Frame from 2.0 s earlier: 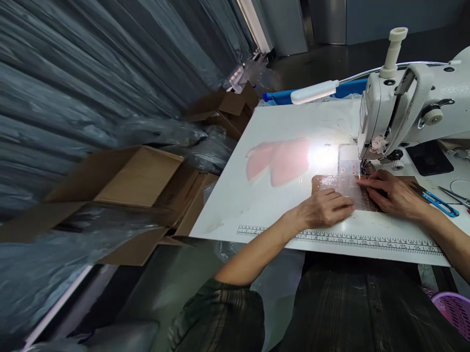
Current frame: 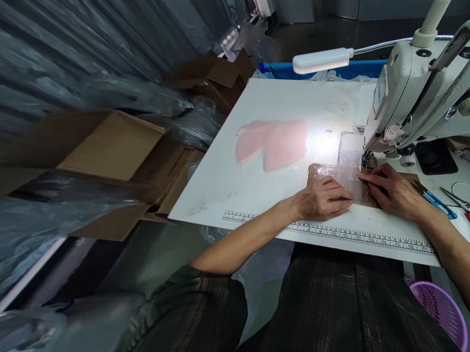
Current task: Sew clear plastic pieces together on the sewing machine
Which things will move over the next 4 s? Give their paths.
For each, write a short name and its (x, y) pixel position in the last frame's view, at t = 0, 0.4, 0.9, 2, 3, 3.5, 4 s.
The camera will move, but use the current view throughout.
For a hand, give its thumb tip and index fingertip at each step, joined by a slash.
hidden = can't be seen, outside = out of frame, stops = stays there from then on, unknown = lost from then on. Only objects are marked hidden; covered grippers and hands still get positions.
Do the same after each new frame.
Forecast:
left hand: (349, 207)/(349, 207) (350, 209)/(349, 207) (352, 217)/(354, 200) (356, 175)/(361, 166) (359, 176)/(361, 165) (358, 175)/(362, 166) (357, 183)/(357, 179)
right hand: (368, 184)/(355, 178) (374, 182)/(359, 176) (370, 191)/(356, 189) (372, 186)/(357, 181) stops

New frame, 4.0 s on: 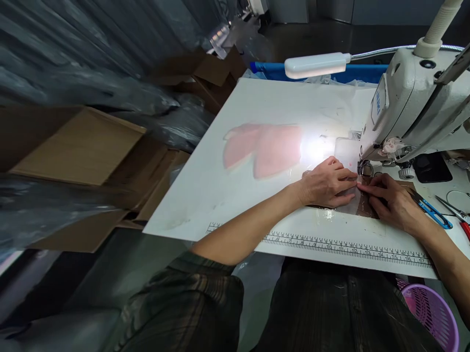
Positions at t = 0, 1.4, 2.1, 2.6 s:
clear plastic piece: (350, 195) (355, 185) (357, 184) (355, 189)
right hand: (370, 194)/(354, 188) (375, 185)/(363, 178) (373, 188)/(361, 179) (371, 191)/(357, 179)

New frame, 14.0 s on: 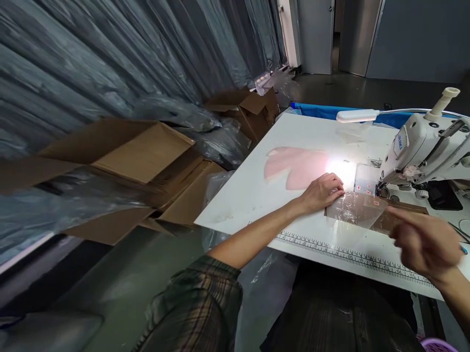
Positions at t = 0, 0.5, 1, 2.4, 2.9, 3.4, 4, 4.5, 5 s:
clear plastic piece: (363, 208) (366, 246) (370, 209) (372, 207) hidden hidden hidden hidden hidden
large translucent plastic bag: (263, 288) (263, 288) (263, 288) (263, 288) (263, 288) (265, 300) (249, 319) (247, 317) (277, 288)
left hand: (345, 195)/(340, 193) (360, 239)/(360, 229) (361, 199)/(357, 193) (359, 185)/(347, 182) (238, 244)/(236, 245) (286, 348)/(303, 320) outside/(292, 339) outside/(294, 333) (293, 287)/(301, 259)
right hand: (387, 222)/(373, 207) (379, 257)/(372, 259) (382, 202)/(382, 201) (385, 198)/(390, 201) unknown

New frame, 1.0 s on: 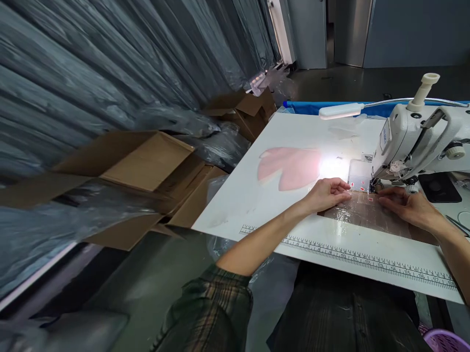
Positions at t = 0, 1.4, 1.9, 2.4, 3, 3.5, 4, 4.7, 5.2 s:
large translucent plastic bag: (270, 291) (270, 291) (270, 291) (269, 297) (253, 316) (250, 315) (274, 287) stops
left hand: (353, 197)/(350, 191) (351, 182)/(339, 180) (230, 248)/(230, 248) (288, 344)/(303, 316) outside/(293, 335) outside/(294, 329) (285, 289)/(294, 260) unknown

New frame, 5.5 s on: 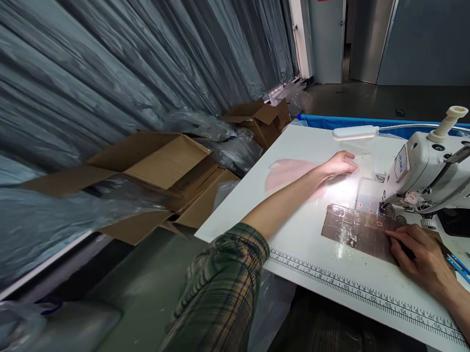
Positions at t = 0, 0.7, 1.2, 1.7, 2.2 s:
clear plastic piece: (360, 165) (373, 228) (376, 228) (356, 228) (369, 228)
left hand: (356, 170)/(355, 158) (351, 215)/(346, 210) (352, 215)/(356, 208) (360, 217)/(359, 220) (359, 195)/(347, 199)
right hand: (393, 238)/(383, 233) (406, 227)/(407, 226) (413, 229)/(405, 226) (367, 231)/(358, 211) (390, 217)/(387, 226)

